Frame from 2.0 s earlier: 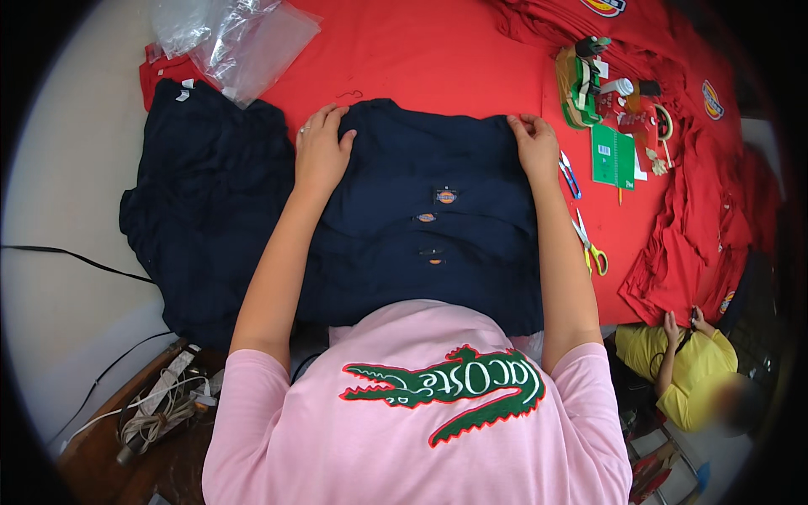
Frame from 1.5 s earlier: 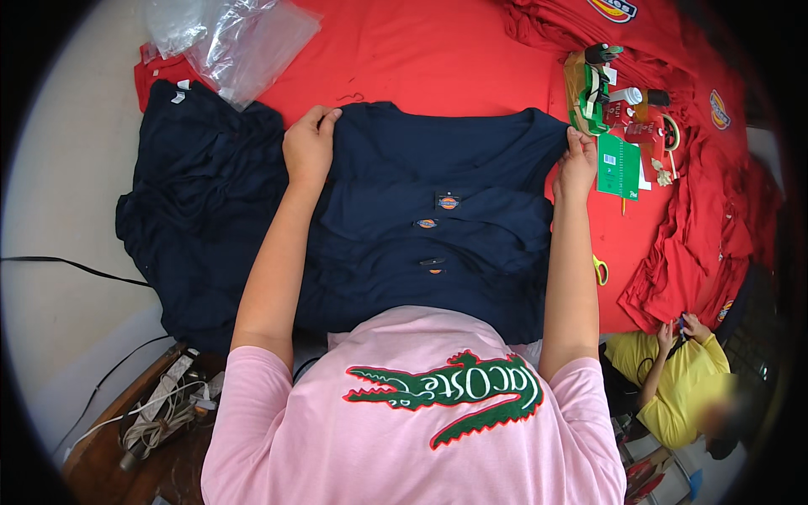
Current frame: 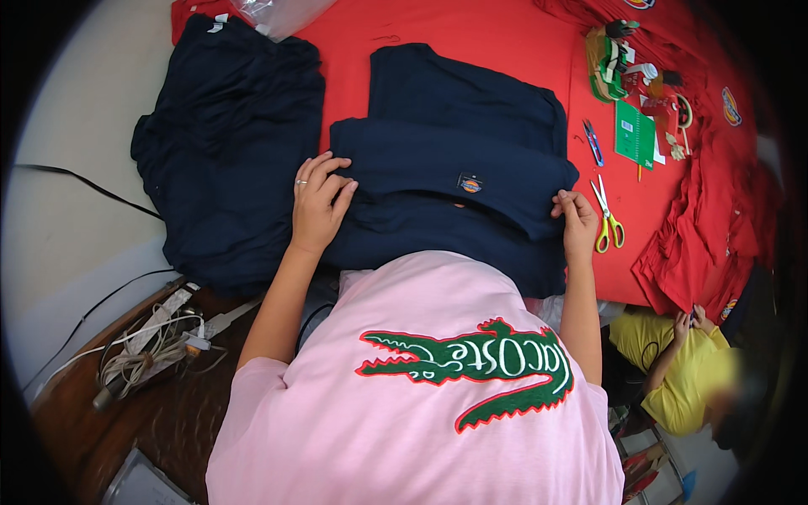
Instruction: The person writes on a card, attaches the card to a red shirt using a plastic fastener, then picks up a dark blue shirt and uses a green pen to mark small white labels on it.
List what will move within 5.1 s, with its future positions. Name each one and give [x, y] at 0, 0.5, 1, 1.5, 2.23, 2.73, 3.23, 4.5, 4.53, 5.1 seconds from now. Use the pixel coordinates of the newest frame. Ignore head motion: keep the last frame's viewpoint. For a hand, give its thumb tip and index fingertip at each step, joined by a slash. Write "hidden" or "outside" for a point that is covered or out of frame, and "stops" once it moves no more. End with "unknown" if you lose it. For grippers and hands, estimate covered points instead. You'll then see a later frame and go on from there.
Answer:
stack of navy sleeveless shirts: [452, 183] [456, 167] [456, 164] [461, 160] [453, 197] [452, 196] [454, 197] [461, 191] [464, 188] [479, 169]
left hand: [353, 186]/[348, 184] [402, 224]/[399, 219] [391, 56]/[384, 49] [369, 42]/[367, 46] [352, 174]/[348, 169] [352, 179]/[349, 171] [370, 166]/[360, 152] [396, 245]/[405, 205] [397, 238]/[404, 197] [492, 173]/[512, 145]
right hand: [562, 192]/[555, 197] [581, 117]/[574, 121] [585, 96]/[588, 101] [614, 111]/[614, 109] [576, 184]/[568, 200] [527, 108]/[531, 128] [524, 134]/[524, 119] [533, 220]/[525, 208] [531, 205]/[525, 191] [578, 195]/[589, 190]

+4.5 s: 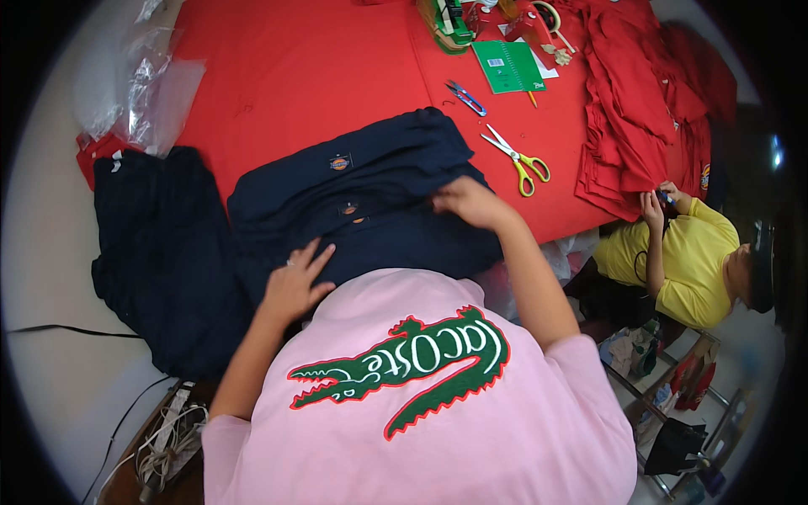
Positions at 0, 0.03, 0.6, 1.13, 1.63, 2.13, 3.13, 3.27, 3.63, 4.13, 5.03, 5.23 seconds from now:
stack of navy sleeveless shirts: [364, 208] [366, 204] [363, 182] [363, 182] [361, 177] [354, 168] [358, 171] stops
left hand: [331, 282]/[324, 244] [329, 276]/[322, 237] [378, 179]/[383, 144] [395, 106]/[381, 85] [371, 80]/[351, 75] [328, 56]/[310, 49] [331, 74]/[335, 56] [369, 92]/[382, 81] [378, 99]/[393, 94] [354, 52]/[365, 48] [394, 86]/[410, 74] [380, 74]/[394, 62]
right hand: [439, 200]/[429, 193] [429, 188]/[420, 177] [473, 153]/[482, 142] [460, 175]/[469, 168] [419, 225]/[408, 213] [465, 176]/[473, 160] [428, 203]/[428, 198] [443, 184]/[444, 172] [455, 183]/[467, 183] [463, 184]/[470, 176] [467, 187]/[479, 178] [467, 192]/[478, 185]

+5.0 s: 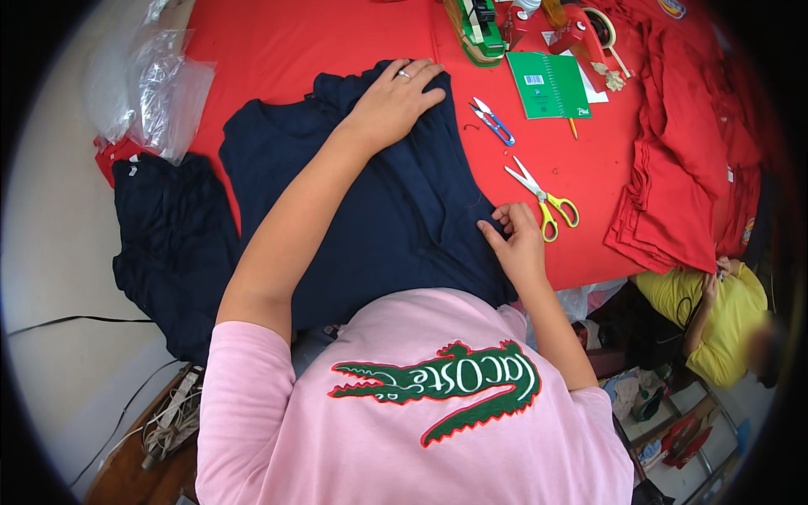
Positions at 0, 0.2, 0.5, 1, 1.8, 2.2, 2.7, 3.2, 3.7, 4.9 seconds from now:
left hand: [415, 103]/[433, 91] [398, 89]/[414, 77] [324, 123]/[332, 115] [383, 120]/[383, 114] [325, 120]/[334, 105] [338, 133]/[328, 124] [426, 119]/[456, 107] [333, 152]/[345, 140] [375, 120]/[369, 114] [330, 133]/[318, 138]
right hand: [484, 226]/[499, 218] [482, 232]/[496, 227] [443, 266]/[444, 257] [473, 219]/[478, 204] [438, 262]/[440, 254] [450, 246]/[450, 235] [478, 227]/[492, 219] [447, 281]/[459, 276] [487, 216]/[496, 204] [471, 221]/[487, 207]

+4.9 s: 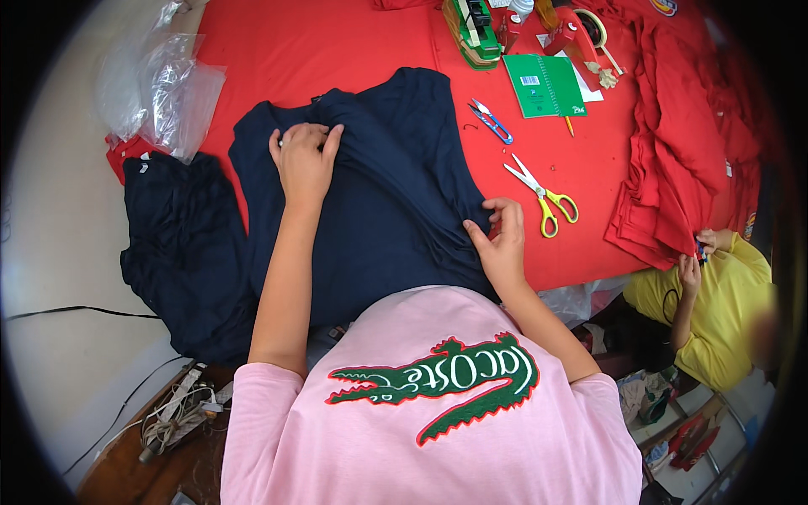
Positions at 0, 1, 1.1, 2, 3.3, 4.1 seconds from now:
stack of navy sleeveless shirts: [371, 202] [369, 202] [368, 204] [349, 212] [328, 231] [326, 227]
left hand: [336, 134]/[324, 140] [329, 142]/[349, 115] [340, 143]/[346, 119] [317, 121]/[324, 114] [280, 274]/[257, 268] [310, 284]/[300, 281]
right hand: [472, 218]/[487, 204] [472, 218]/[476, 205] [476, 215]/[490, 199] [445, 267]/[430, 256] [344, 133]/[343, 119] [302, 92]/[302, 95]

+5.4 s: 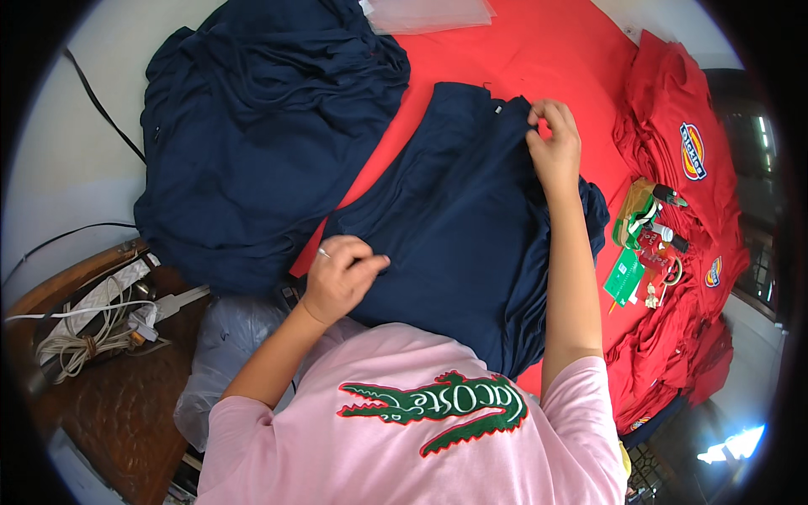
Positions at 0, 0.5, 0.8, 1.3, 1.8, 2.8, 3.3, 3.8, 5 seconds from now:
left hand: [373, 266]/[381, 262] [359, 243]/[360, 233] [355, 240]/[344, 221] [339, 232]/[326, 228] [370, 267]/[369, 252] [376, 276]/[383, 266] [367, 245]/[328, 212] [358, 284]/[370, 269] [373, 285]/[382, 274]
right hand: [534, 128]/[534, 116] [541, 134]/[539, 120] [466, 93]/[468, 79] [531, 112]/[529, 105] [542, 124]/[542, 116] [525, 173]/[518, 158] [467, 98]/[475, 80] [539, 134]/[530, 129] [589, 104]/[581, 98]

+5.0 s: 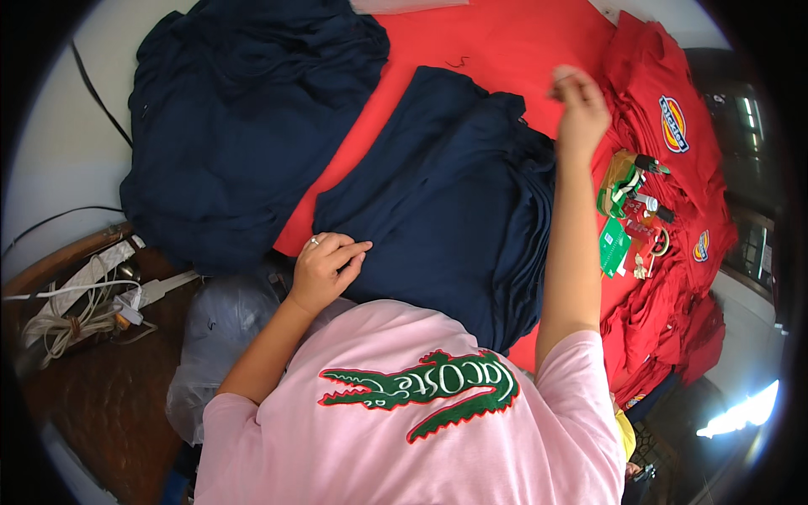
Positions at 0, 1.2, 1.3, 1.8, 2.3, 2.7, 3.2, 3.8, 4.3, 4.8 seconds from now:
stack of navy sleeveless shirts: [442, 208] [443, 212] [442, 214] [441, 213] [445, 215] [447, 216] [439, 215] [450, 216] [450, 224] [444, 218]
left hand: [358, 257]/[366, 244] [351, 258]/[355, 249] [351, 257]/[355, 248] [352, 224]/[338, 206] [370, 272]/[363, 272] [370, 271]/[367, 268] [352, 229]/[324, 194] [360, 275]/[358, 264] [365, 278]/[362, 265] [356, 222]/[343, 198]
right hand: [566, 73]/[558, 68] [516, 147]/[510, 135] [509, 147]/[508, 134] [459, 102]/[451, 85] [535, 176]/[527, 163] [526, 191]/[521, 182] [459, 95]/[460, 70] [536, 169]/[531, 167] [537, 190]/[533, 193] [459, 96]/[447, 67]

